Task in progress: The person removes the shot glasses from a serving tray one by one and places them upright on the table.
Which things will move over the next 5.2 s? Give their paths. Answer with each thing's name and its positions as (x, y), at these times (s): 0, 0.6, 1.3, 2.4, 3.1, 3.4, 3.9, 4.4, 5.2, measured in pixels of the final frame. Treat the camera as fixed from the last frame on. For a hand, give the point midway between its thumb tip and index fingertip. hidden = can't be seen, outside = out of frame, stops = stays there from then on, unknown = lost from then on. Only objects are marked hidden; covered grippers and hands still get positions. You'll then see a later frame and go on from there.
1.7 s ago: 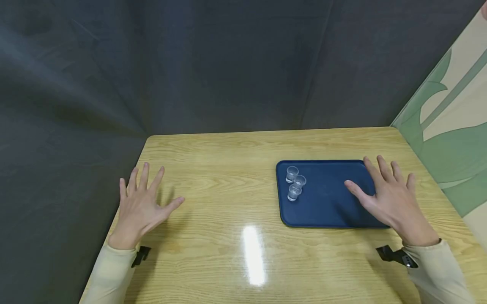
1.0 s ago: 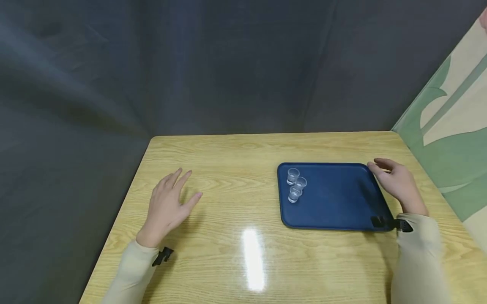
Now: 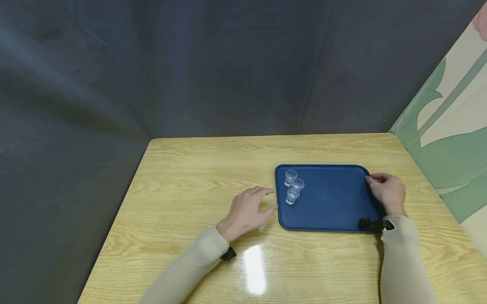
clear shot glass: (292, 196) (292, 196) (294, 195) (277, 194) (234, 187) (216, 184) (194, 182) (180, 179) (181, 180)
left hand: (280, 198) (298, 195) (302, 194) (287, 191) (243, 182) (224, 179) (201, 177) (186, 173) (187, 174)

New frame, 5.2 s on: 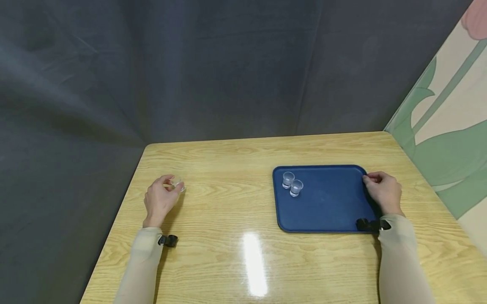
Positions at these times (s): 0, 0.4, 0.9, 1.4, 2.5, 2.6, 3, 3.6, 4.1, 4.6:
left hand: (183, 179) (182, 178) (196, 172) (231, 172) (288, 178) (290, 177) (293, 177) (296, 177) (294, 178) (288, 178)

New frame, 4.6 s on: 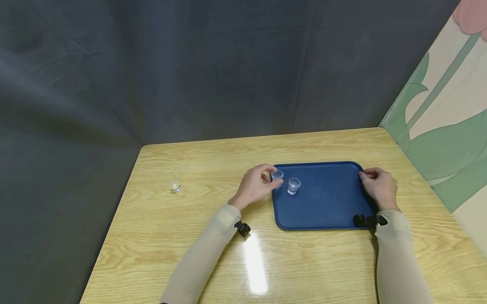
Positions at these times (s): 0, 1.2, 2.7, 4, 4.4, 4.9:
clear shot glass: (277, 178) (224, 177) (183, 174) stops
left hand: (285, 176) (232, 172) (189, 170) (233, 165) (266, 172) (296, 180)

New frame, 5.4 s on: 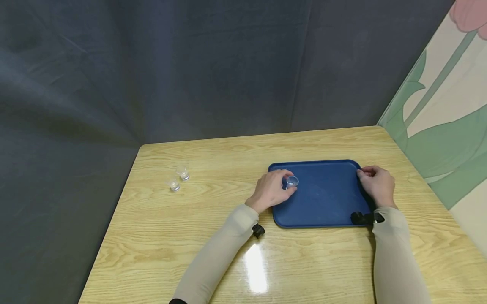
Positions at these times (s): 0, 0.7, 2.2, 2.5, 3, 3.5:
clear shot glass: (292, 183) (292, 183) (227, 186) (209, 189) (184, 190) (170, 191)
left hand: (301, 182) (300, 182) (234, 181) (216, 185) (190, 187) (175, 188)

